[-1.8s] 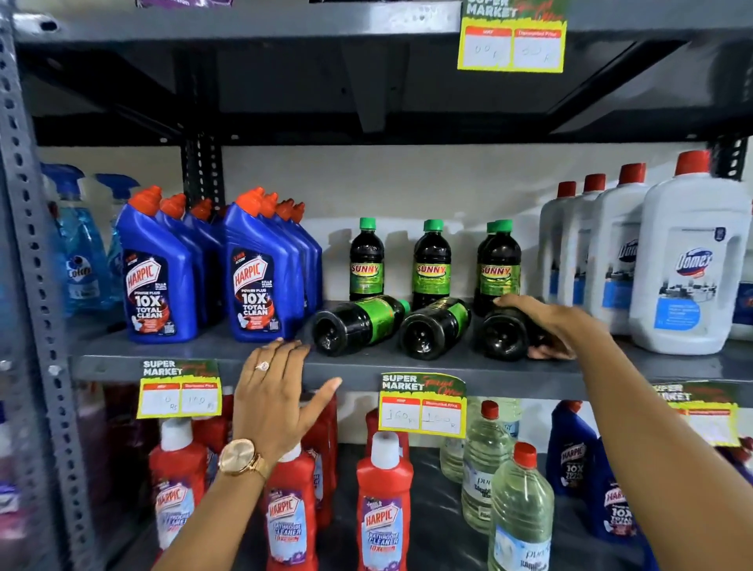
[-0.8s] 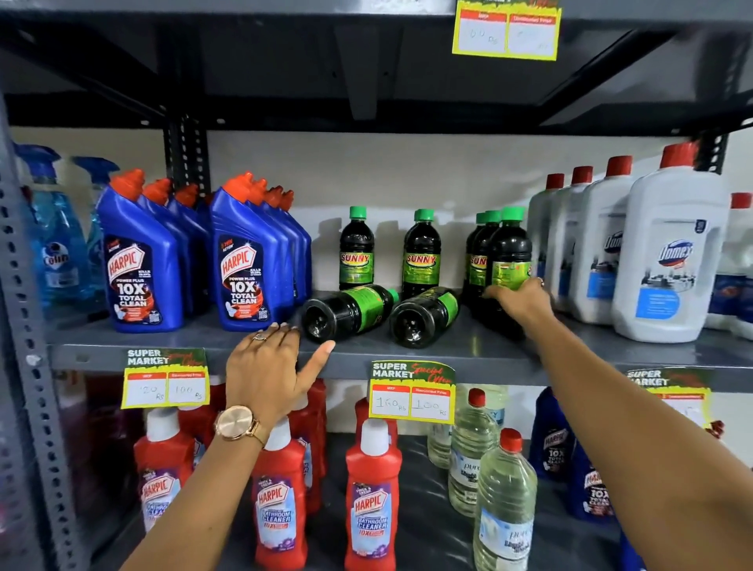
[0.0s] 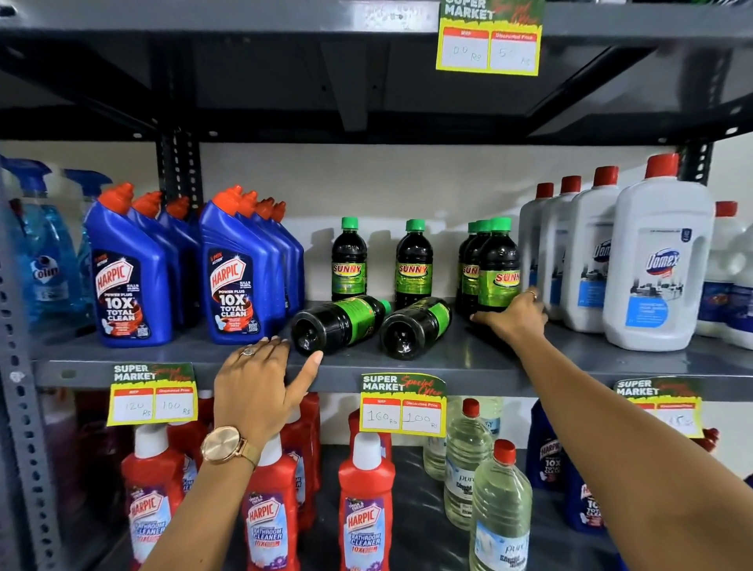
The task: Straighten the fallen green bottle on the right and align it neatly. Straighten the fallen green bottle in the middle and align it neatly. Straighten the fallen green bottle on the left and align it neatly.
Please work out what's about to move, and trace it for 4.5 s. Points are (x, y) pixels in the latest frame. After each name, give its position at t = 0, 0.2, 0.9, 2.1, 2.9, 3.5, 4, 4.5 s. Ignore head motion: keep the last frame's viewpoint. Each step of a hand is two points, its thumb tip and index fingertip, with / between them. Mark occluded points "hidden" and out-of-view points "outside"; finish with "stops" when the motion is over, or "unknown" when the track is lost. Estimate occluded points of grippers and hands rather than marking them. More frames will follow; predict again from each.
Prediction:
dark Sunny bottle with green cap: (415, 327) (415, 327) (415, 327) (426, 279) stops
right hand: (472, 315)/(527, 295) (477, 319)/(519, 300) (436, 273)/(456, 323) (404, 307)/(436, 296) (395, 312)/(446, 303) (403, 321)/(443, 313) (359, 272)/(380, 328) (328, 297)/(350, 324)

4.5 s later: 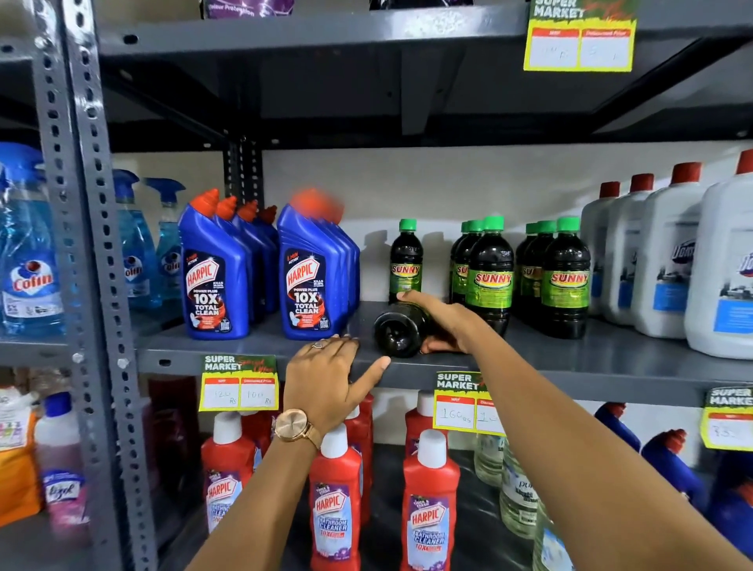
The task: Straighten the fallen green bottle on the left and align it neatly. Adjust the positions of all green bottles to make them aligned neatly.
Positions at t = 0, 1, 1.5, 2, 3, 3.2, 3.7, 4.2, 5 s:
dark Sunny bottle with green cap: (407, 326) (408, 278) (412, 277) stops
left hand: (382, 359)/(353, 354) (354, 346)/(354, 350) (355, 349)/(354, 353) (357, 350)/(356, 354) (433, 336)/(388, 294) (429, 335)/(403, 310) (431, 334)/(408, 309) (433, 332)/(400, 308) (433, 331)/(397, 308)
right hand: (397, 296)/(414, 323) (385, 300)/(420, 285) (394, 316)/(418, 296) (393, 319)/(425, 300) (481, 331)/(518, 318) (467, 330)/(500, 304) (463, 326)/(489, 304) stops

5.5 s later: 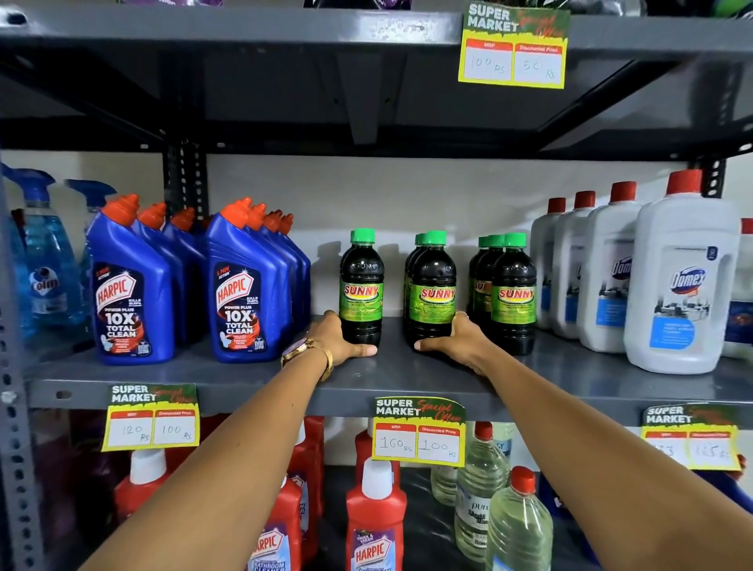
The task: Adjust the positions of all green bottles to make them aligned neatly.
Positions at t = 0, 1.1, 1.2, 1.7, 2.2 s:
left hand: (379, 352)/(343, 326) (403, 363)/(393, 365) (415, 372)/(415, 351) (406, 370)/(410, 363) (405, 369)/(409, 368)
right hand: (414, 345)/(438, 322) (477, 308)/(518, 286) (486, 322)/(547, 289) (486, 346)/(514, 323) (485, 347)/(514, 327)

